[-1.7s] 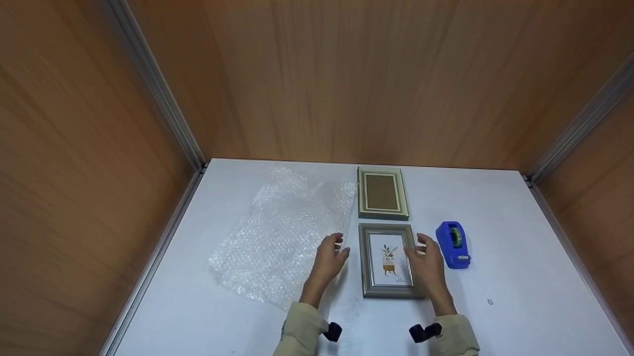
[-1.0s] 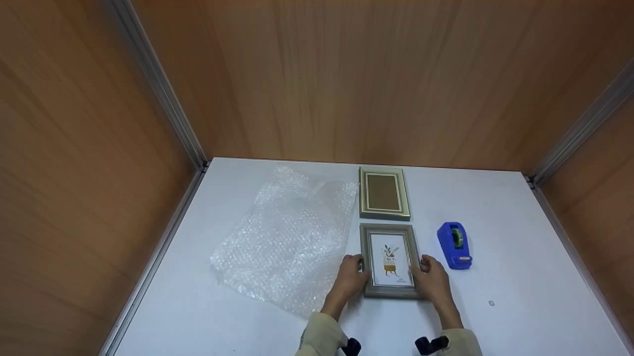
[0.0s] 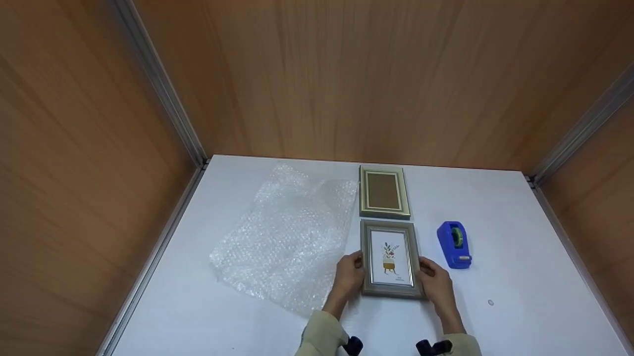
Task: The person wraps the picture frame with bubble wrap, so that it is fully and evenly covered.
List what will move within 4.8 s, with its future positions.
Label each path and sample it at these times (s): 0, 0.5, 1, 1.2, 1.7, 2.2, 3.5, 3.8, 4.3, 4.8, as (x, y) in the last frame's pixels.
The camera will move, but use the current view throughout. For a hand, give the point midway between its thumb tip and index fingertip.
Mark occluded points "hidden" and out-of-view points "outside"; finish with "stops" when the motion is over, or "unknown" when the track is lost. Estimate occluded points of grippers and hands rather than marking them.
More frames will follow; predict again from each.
gray picture frame with plant print: (391, 258) (391, 257) (389, 252) (387, 249) (379, 239) (364, 232) (319, 224) (311, 226) (305, 226) (298, 224)
left hand: (361, 259) (360, 259) (357, 254) (355, 251) (348, 242) (331, 235) (287, 233) (280, 234) (274, 235) (270, 233)
right hand: (415, 265) (415, 263) (413, 259) (412, 256) (404, 246) (388, 238) (344, 231) (336, 232) (329, 231) (324, 230)

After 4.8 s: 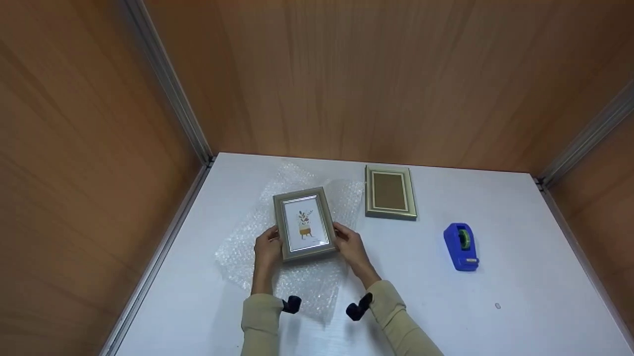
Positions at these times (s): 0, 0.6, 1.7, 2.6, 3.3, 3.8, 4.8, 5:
right hand: (329, 230) (324, 229) (322, 228) (353, 214) (349, 214) (343, 214) (312, 224) (310, 226)

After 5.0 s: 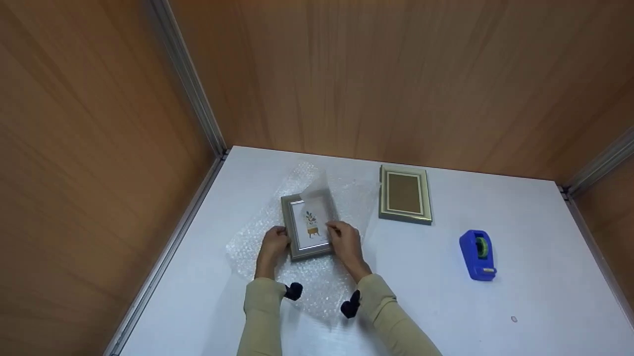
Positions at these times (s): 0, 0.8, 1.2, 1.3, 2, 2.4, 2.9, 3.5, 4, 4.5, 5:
left hand: (283, 235) (273, 229) (232, 240) (227, 242) (246, 250) (261, 242) (273, 235) (297, 233) (305, 228) (308, 229) (311, 240)
right hand: (323, 226) (321, 233) (319, 235) (319, 235) (318, 235) (318, 236) stops

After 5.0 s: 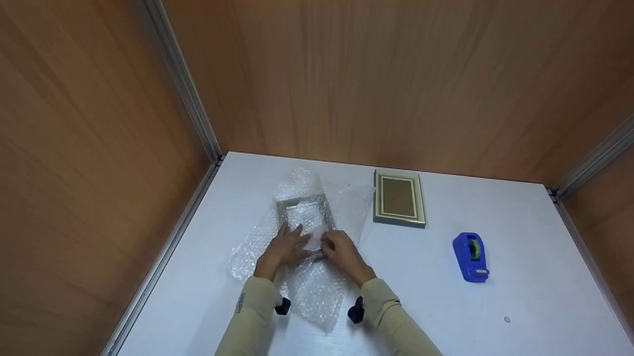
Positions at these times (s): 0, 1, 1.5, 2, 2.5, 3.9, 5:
left hand: (307, 244) (307, 245) (307, 245) (307, 245) (304, 245) (305, 245) (299, 227)
right hand: (316, 244) (334, 250) (333, 271) (332, 278) (329, 283) (324, 270) (317, 233)

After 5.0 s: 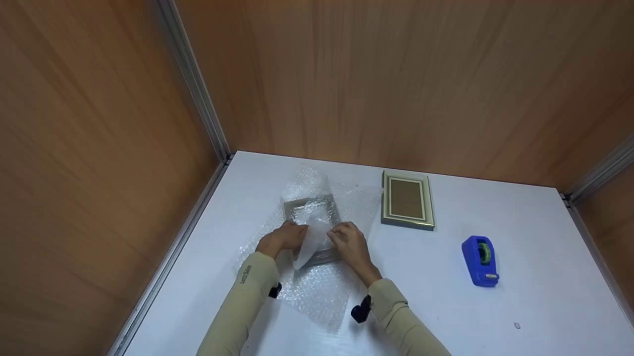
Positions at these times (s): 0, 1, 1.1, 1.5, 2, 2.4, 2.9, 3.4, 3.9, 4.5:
left hand: (306, 228) (303, 233) (304, 232) (305, 231) (305, 233) (304, 229) (306, 226) (307, 225) (297, 205) (290, 193)

